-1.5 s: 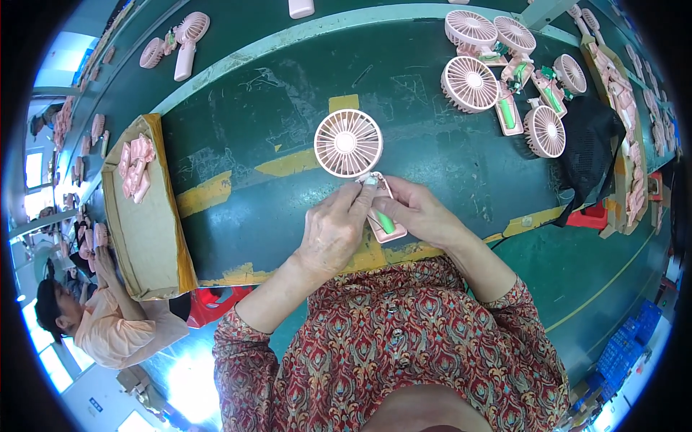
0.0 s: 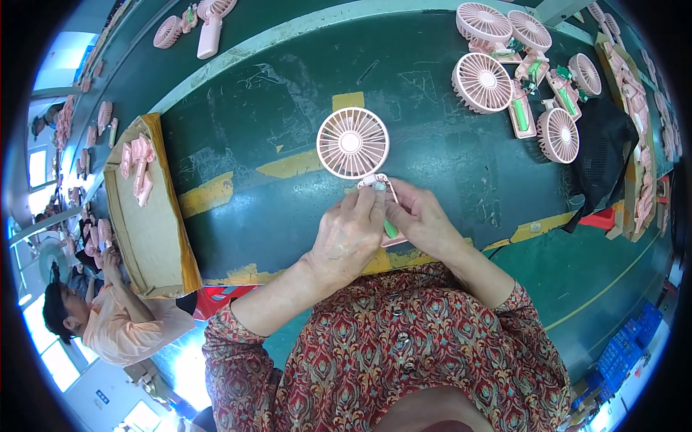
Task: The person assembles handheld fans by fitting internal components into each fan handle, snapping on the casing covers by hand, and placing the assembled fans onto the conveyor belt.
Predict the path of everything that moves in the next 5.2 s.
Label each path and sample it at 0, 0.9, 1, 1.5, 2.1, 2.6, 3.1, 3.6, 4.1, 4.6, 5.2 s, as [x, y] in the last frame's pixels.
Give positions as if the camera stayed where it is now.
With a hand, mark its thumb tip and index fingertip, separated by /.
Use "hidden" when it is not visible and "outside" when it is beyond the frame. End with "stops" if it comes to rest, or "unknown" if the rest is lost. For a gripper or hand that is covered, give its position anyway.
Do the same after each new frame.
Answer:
left hand: [370, 225]/[375, 197] [375, 204]/[373, 198] [377, 204]/[377, 195] [361, 203]/[369, 189] [365, 197]/[372, 183] [358, 214]/[361, 197] [365, 203]/[370, 186] [358, 202]/[375, 186] [358, 201]/[372, 188] [356, 204]/[368, 189] [353, 202]/[357, 194]
right hand: [383, 204]/[371, 185] [381, 208]/[369, 187] [382, 205]/[372, 183] [382, 201]/[370, 189] [385, 198]/[374, 186] [392, 182]/[377, 182] [380, 202]/[370, 186] [377, 201]/[365, 191] stops

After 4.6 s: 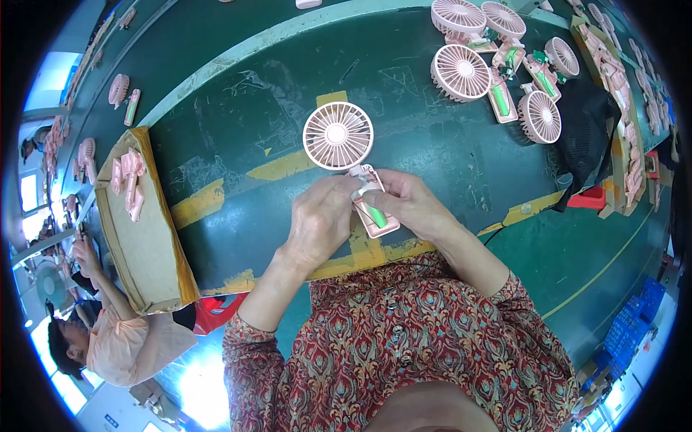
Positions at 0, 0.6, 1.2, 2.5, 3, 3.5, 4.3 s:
left hand: [347, 198]/[358, 182] [344, 197]/[347, 188] [345, 193]/[344, 189] [362, 215]/[365, 187] [346, 192]/[358, 165] [357, 186]/[361, 176] [327, 200]/[333, 182]
right hand: [366, 195]/[355, 189] [364, 193]/[353, 189] [363, 194]/[353, 189] [368, 197]/[354, 187] [365, 197]/[355, 180] [367, 194]/[355, 184] [374, 169]/[357, 179]

